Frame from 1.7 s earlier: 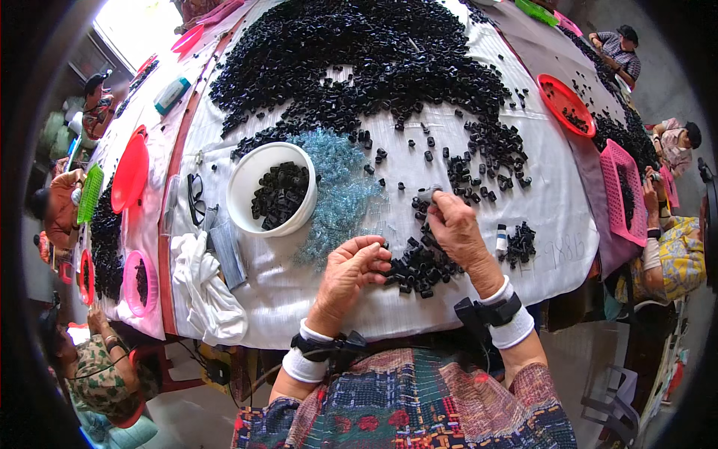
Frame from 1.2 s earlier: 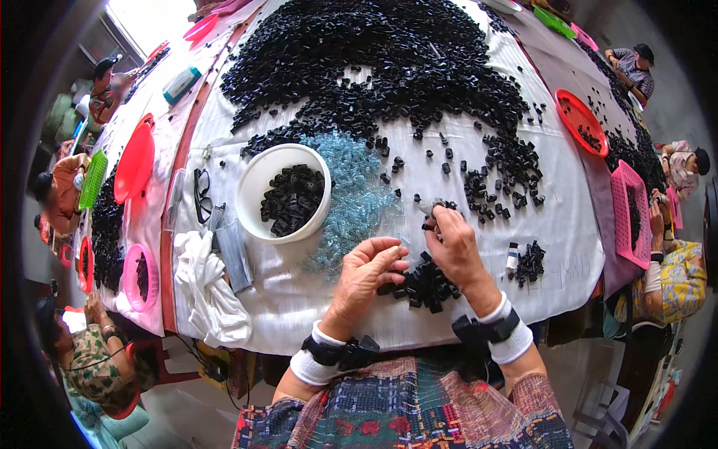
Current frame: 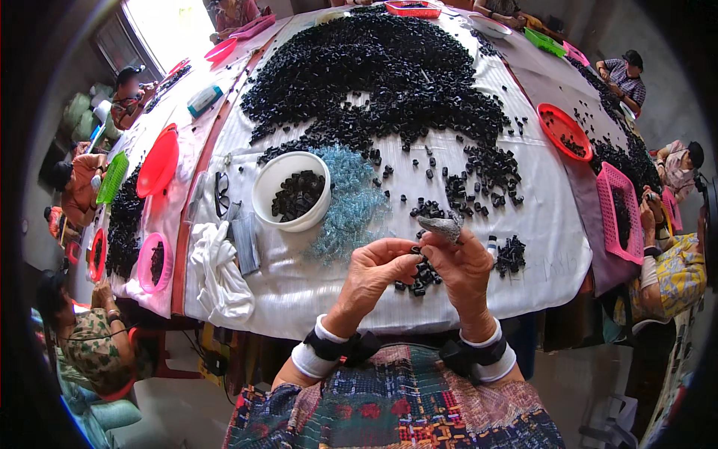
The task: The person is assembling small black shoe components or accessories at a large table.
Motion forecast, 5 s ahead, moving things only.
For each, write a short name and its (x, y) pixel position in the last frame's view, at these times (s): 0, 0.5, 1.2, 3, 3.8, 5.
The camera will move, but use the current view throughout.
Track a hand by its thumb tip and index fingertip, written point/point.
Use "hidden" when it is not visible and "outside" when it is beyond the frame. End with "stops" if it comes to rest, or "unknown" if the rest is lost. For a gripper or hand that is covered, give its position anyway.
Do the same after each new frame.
small black plastic cap: (416, 250) (421, 260) (429, 253) (395, 245) hidden (404, 247)
left hand: (412, 258)/(415, 248) (418, 265)/(419, 255) (425, 261)/(425, 253) (391, 250)/(393, 244) unknown
right hand: (427, 249)/(433, 231) (430, 258)/(431, 250) (441, 255)/(443, 240) (462, 225)/(458, 217) (452, 221)/(451, 212) (431, 247)/(432, 230)

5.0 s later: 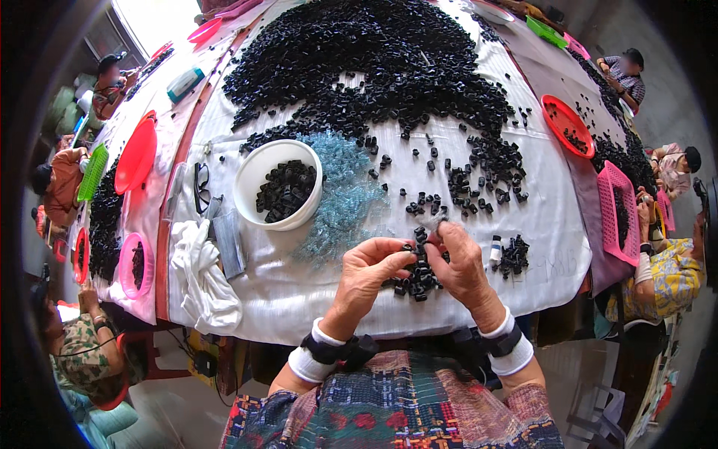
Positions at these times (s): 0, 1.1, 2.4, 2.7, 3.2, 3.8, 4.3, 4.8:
small black plastic cap: (407, 248) (428, 252) (423, 245) (423, 239) (429, 227) (433, 238) (426, 237) (406, 210)
left hand: (405, 255)/(407, 244) (420, 262)/(420, 251) (416, 250)/(420, 246) (420, 241)/(421, 238) (422, 230)/(424, 225) (422, 234)/(427, 235) (410, 232)/(418, 232) (394, 218)/(403, 216)
right hand: (434, 247)/(437, 229) (440, 248)/(446, 228) (435, 244)/(437, 232) (437, 238)/(438, 226) (419, 249)/(437, 221) (429, 245)/(444, 232) (418, 248)/(433, 236) (427, 244)/(440, 206)

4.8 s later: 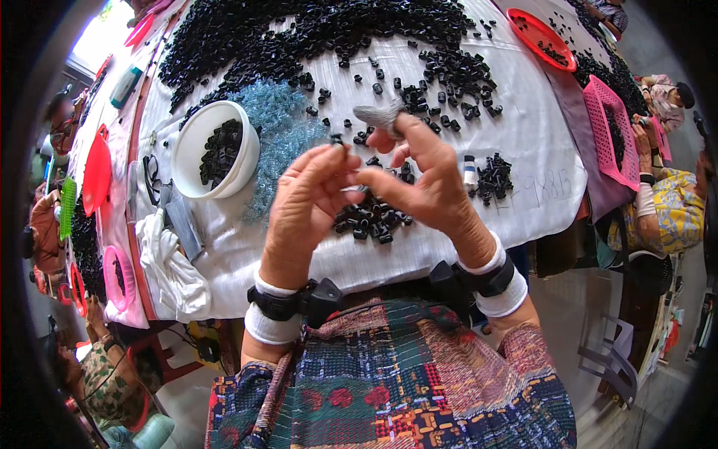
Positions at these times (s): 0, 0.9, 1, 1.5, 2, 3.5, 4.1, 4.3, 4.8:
small black plastic cap: hidden hidden hidden hidden hidden (341, 164) (340, 178) (332, 176) (324, 176)
left hand: (324, 153)/(338, 148) (218, 151)/(232, 135) (216, 153)/(231, 136) (280, 168)/(292, 159) (328, 165)/(336, 158) (335, 171)/(343, 165) (333, 186)/(340, 170) (329, 183)/(336, 167) (319, 177)/(327, 167)
right hand: (367, 175)/(377, 127) (392, 126)/(395, 121) (392, 117)/(391, 110) (391, 147)/(384, 125) (365, 153)/(370, 128) (416, 132)/(409, 118) (406, 147)/(400, 140) (407, 144)/(401, 135) (395, 162)/(390, 151)

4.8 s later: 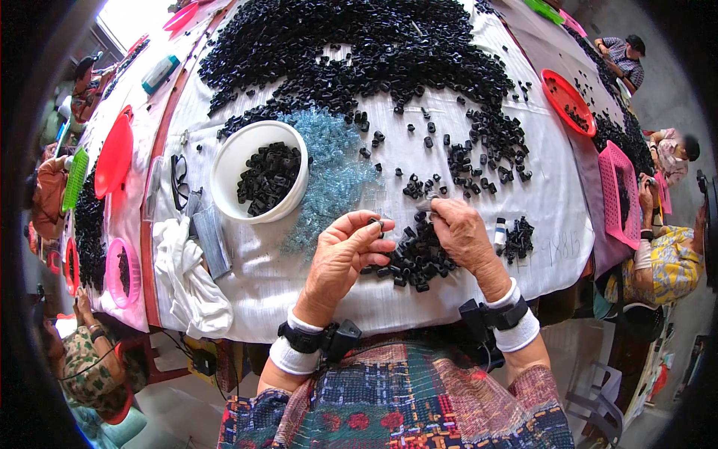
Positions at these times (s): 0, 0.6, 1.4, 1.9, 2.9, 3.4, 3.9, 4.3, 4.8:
small black plastic cap: (375, 223) (382, 231) (376, 230) (364, 229) (411, 239) (419, 238) (394, 231) (383, 230) (394, 229)
left hand: (371, 224)/(378, 215) (376, 233)/(377, 228) (367, 235)/(372, 227) (356, 234)/(361, 226) (413, 249)/(412, 234) (411, 249)/(414, 234) (389, 241)/(391, 229) (378, 237)/(381, 227) (387, 236)/(390, 226)
right hand: (436, 217)/(432, 206) (450, 207)/(447, 185) (430, 207)/(427, 197) (392, 217)/(388, 197) (430, 247)/(422, 229) (433, 235)/(434, 208) (445, 202)/(448, 194) (424, 203)/(430, 189) (424, 214)/(428, 191)

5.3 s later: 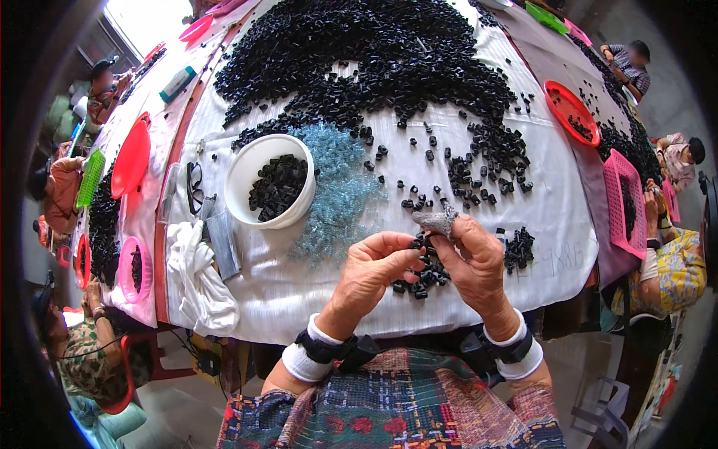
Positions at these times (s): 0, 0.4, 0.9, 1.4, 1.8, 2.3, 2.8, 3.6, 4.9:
left hand: (410, 252)/(413, 241) (421, 260)/(425, 248) (420, 261)/(420, 250) (418, 262)/(418, 248) (411, 253)/(415, 248) (408, 247)/(413, 246) (408, 249)/(413, 251) (410, 247)/(415, 251) (409, 244)/(420, 263)
right hand: (436, 237)/(436, 228) (440, 247)/(443, 226) (436, 247)/(435, 234) (432, 245)/(437, 228) (429, 243)/(433, 230) (420, 260)/(431, 233) (408, 267)/(421, 245) (412, 262)/(427, 249) (414, 267)/(429, 253)

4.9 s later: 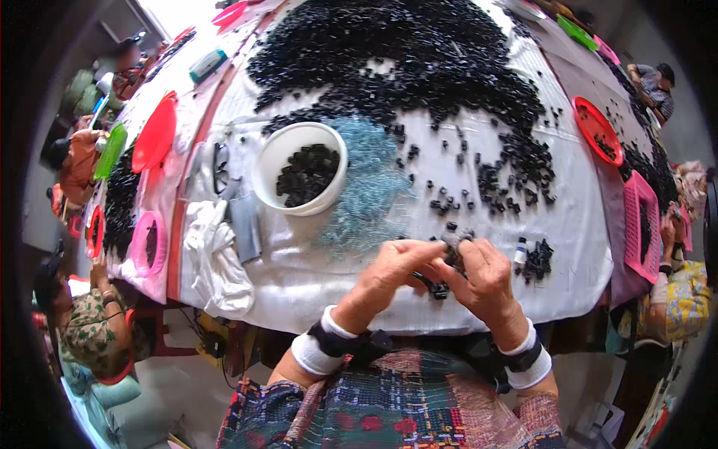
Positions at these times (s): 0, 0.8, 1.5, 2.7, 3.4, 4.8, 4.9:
small black plastic cap: hidden hidden hidden hidden (387, 239) (433, 248) (432, 247)
left hand: (437, 244)/(445, 264) (296, 176)/(320, 172) (381, 224)/(392, 221) (386, 231)/(394, 227) (380, 243)/(386, 235) (429, 256)/(429, 243) (428, 255)/(431, 244)
right hand: (438, 267)/(455, 254) (489, 214)/(493, 202) (461, 231)/(456, 207) (477, 207)/(476, 188) (415, 222)/(407, 202) (446, 253)/(442, 237) (445, 251)/(444, 236)

